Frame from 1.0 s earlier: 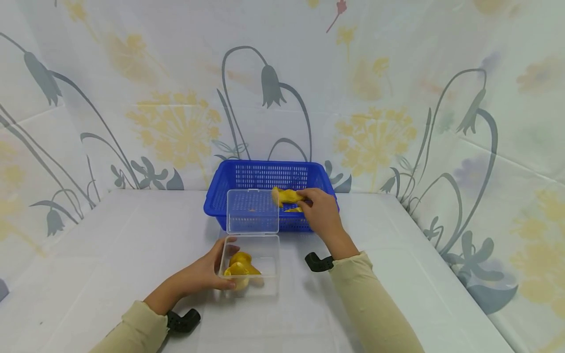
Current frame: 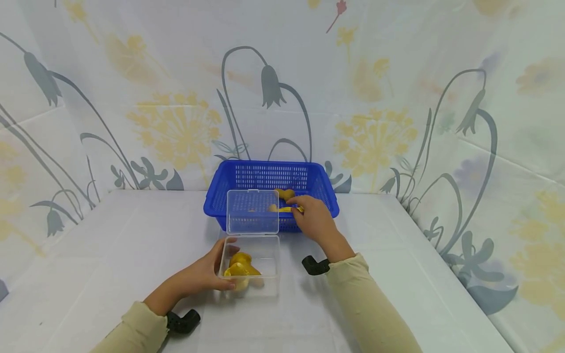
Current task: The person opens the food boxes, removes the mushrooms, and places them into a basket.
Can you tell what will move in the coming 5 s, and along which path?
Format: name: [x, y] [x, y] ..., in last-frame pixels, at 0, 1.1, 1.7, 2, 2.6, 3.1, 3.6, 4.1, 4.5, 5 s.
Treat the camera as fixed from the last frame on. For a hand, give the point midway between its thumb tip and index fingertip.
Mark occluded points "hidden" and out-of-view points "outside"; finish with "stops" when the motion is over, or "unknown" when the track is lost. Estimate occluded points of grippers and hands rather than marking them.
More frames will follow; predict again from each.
right hand: [292, 206] [280, 209] [271, 220] [267, 226] [257, 238] [250, 250] [239, 262] [234, 269] [236, 272] [243, 260]

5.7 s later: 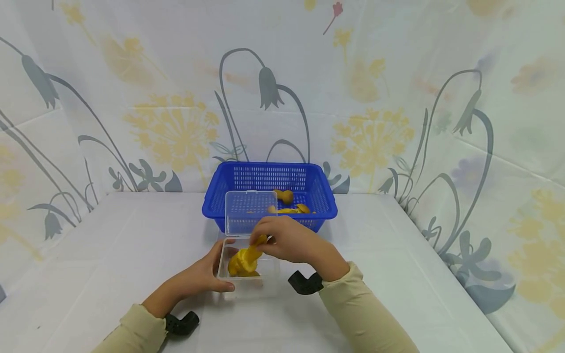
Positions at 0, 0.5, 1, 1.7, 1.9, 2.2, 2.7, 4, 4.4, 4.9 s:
yellow mushroom: [251, 255] [255, 245] [263, 232] [276, 218] [280, 214] [286, 209] [297, 201] [297, 198] [294, 199] [293, 201]
right hand: [257, 248] [263, 238] [272, 226] [287, 211] [291, 208] [299, 201] [309, 193] [310, 193] [305, 194] [301, 196]

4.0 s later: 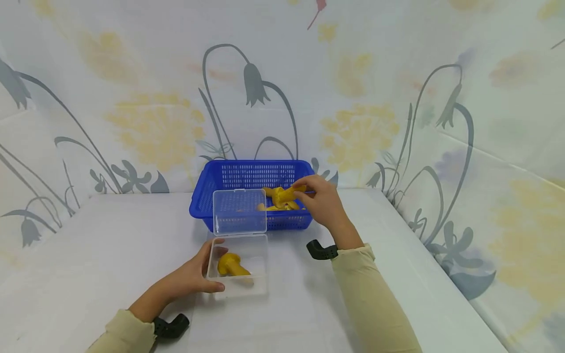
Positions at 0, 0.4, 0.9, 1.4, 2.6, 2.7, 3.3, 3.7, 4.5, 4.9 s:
yellow mushroom: [286, 195] [283, 196] [281, 198] [277, 204] [274, 201] stops
right hand: [298, 190] [294, 191] [290, 193] [282, 201] [282, 197] [278, 199] [249, 229] [241, 239] [236, 253] [235, 258]

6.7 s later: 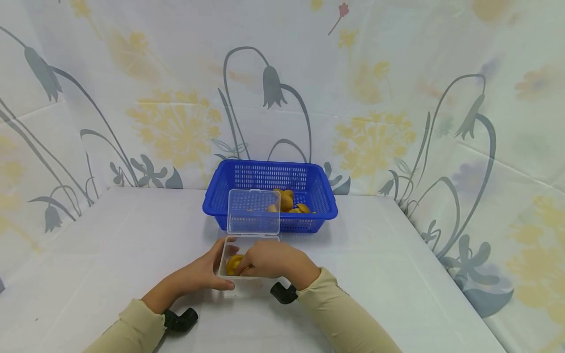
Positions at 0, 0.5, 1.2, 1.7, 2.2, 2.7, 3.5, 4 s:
yellow mushroom: [239, 266] [241, 260] [240, 249] [244, 242] [256, 222] [272, 202] [294, 184] [300, 187]
right hand: [242, 278] [241, 270] [245, 257] [250, 248] [264, 231] [278, 210] [298, 190] [303, 191]

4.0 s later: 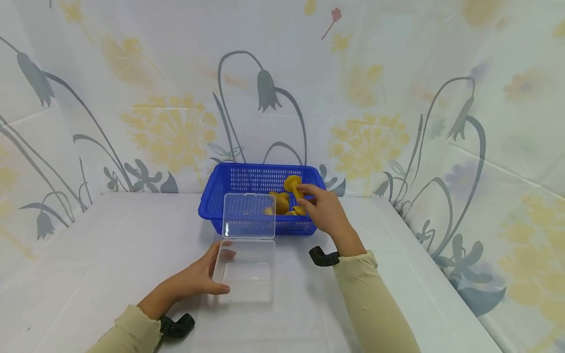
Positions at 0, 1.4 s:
yellow mushroom: [296, 189] [299, 201]
right hand: [299, 194] [305, 208]

